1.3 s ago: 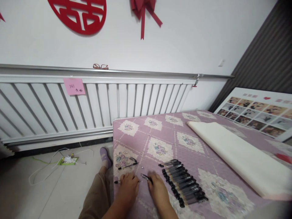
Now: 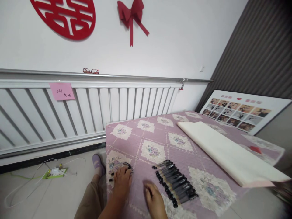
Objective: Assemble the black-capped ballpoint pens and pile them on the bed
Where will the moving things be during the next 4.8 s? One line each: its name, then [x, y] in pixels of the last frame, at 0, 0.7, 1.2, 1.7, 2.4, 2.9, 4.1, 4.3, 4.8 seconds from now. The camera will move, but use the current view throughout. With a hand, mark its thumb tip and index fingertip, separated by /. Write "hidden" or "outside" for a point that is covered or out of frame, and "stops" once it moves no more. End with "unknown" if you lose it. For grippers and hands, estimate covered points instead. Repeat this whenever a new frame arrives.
black ballpoint pen: [161, 164] [161, 164] [161, 164] [162, 166] [154, 165] [142, 193] [138, 192] [129, 185] [126, 180]
pen cap with black clip: hidden hidden hidden hidden [163, 162] [154, 190] [158, 190] [154, 189] [134, 183]
left hand: [129, 177]/[132, 172] [137, 210]/[142, 209] [137, 204]/[142, 202] [153, 169]/[154, 166] [148, 169]/[148, 171] [133, 199]/[133, 200] [138, 195]/[142, 194] [130, 189]/[133, 185] [125, 185]/[129, 179]
right hand: [147, 188]/[143, 186] [149, 194]/[144, 193] [150, 195]/[145, 193] [154, 190]/[150, 192] [154, 189]/[151, 187] [156, 189]/[152, 189] [158, 188]/[156, 187] [154, 189]/[154, 186] [135, 184]/[131, 182]

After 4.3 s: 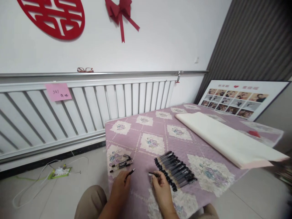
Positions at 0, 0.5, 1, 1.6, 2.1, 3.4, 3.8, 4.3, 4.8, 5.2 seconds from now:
black ballpoint pen: [129, 174] [124, 170] [129, 174] [132, 179] [132, 178] stops
pen cap with black clip: [153, 175] [133, 171] hidden hidden hidden hidden hidden hidden hidden hidden
left hand: [130, 176]/[133, 173] [125, 173]/[128, 168] [129, 177]/[133, 172] [132, 180]/[135, 179] stops
right hand: [153, 174]/[153, 172] [134, 172]/[131, 170] [141, 170]/[140, 175] [140, 173]/[142, 183] [139, 176]/[139, 171] [139, 175]/[139, 178] [138, 173]/[140, 180] [139, 174]/[139, 175] [140, 174]/[141, 174] [145, 171]/[145, 170]

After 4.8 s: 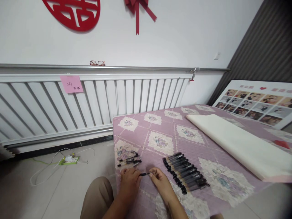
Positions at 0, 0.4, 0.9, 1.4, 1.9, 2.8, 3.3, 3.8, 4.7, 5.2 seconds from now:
black ballpoint pen: [141, 175] [141, 174] [133, 179] [131, 179] [130, 177] [123, 168] [123, 168] [124, 171] [130, 166] [130, 166]
black ballpoint pen: hidden hidden hidden hidden [195, 189] [195, 189] [195, 189] [195, 189] [184, 193] [166, 196]
left hand: [138, 176]/[142, 176] [138, 175]/[142, 176] [141, 179]/[144, 179] [140, 178]/[142, 179] [139, 176]/[142, 175] [132, 165]/[134, 163] [131, 164]/[134, 161] [132, 166]/[136, 164] [128, 174]/[129, 164] [125, 173]/[122, 159]
right hand: [150, 173]/[150, 172] [154, 170]/[154, 169] [146, 177]/[143, 177] [150, 173]/[149, 174] [150, 172]/[148, 172] [146, 173]/[143, 172] [141, 167]/[137, 166] [176, 184]/[174, 179] [198, 198]/[193, 189] [180, 198]/[176, 190]

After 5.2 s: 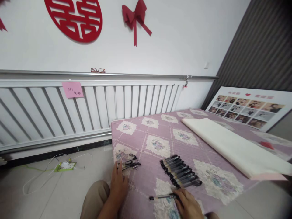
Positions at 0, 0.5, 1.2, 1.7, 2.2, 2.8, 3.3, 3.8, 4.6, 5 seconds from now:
black ballpoint pen: [163, 196] [154, 193] [146, 184] [146, 186] [144, 182] [146, 188] stops
pen cap with black clip: hidden hidden [152, 183] [155, 185] [157, 181] [151, 176] stops
left hand: [124, 176]/[121, 162] [129, 179]/[131, 168] [142, 185]/[146, 183] [143, 188]/[146, 188] [141, 185]/[144, 181] [144, 189]/[147, 186] [144, 187]/[146, 187] stops
right hand: [176, 198]/[172, 191] [167, 199]/[164, 192] [155, 183]/[153, 178] [154, 183]/[152, 184] [156, 182]/[156, 179] [153, 184]/[155, 195] [152, 186]/[151, 189] [152, 185]/[152, 192] [152, 185]/[152, 189] [152, 186]/[151, 183]

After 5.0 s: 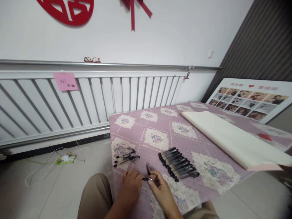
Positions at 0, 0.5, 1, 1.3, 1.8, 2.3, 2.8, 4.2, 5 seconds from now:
black ballpoint pen: [142, 179] [142, 179] [142, 178] [136, 180] [131, 178] [131, 178] [131, 178] [133, 173] [124, 163]
left hand: [141, 179]/[143, 179] [140, 178]/[143, 179] [139, 179]/[144, 176] [141, 180]/[145, 179] [137, 176]/[141, 176] [138, 177]/[142, 176] [137, 177]/[142, 176] [146, 174]/[146, 171] [135, 162]/[138, 161]
right hand: [149, 179]/[149, 175] [150, 179]/[148, 175] [151, 178]/[149, 176] [149, 180]/[147, 178] [149, 180]/[145, 177] [150, 170]/[149, 165] [151, 177]/[148, 171] [153, 178]/[150, 177] [153, 179]/[149, 179]

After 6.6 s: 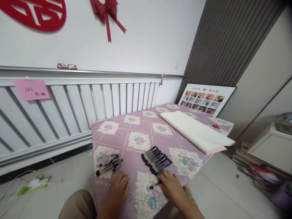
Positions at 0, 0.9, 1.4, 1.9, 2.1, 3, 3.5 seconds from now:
black ballpoint pen: [158, 183] [134, 178] [131, 181] stops
pen cap with black clip: hidden [141, 175] [135, 180] [136, 180] [140, 176] [138, 168] [138, 168]
right hand: [162, 183]/[158, 180] [140, 171]/[140, 176] [136, 174]/[136, 178] [136, 175]/[136, 177] [140, 173]/[139, 174] [139, 175]/[139, 183] [136, 178]/[138, 186]

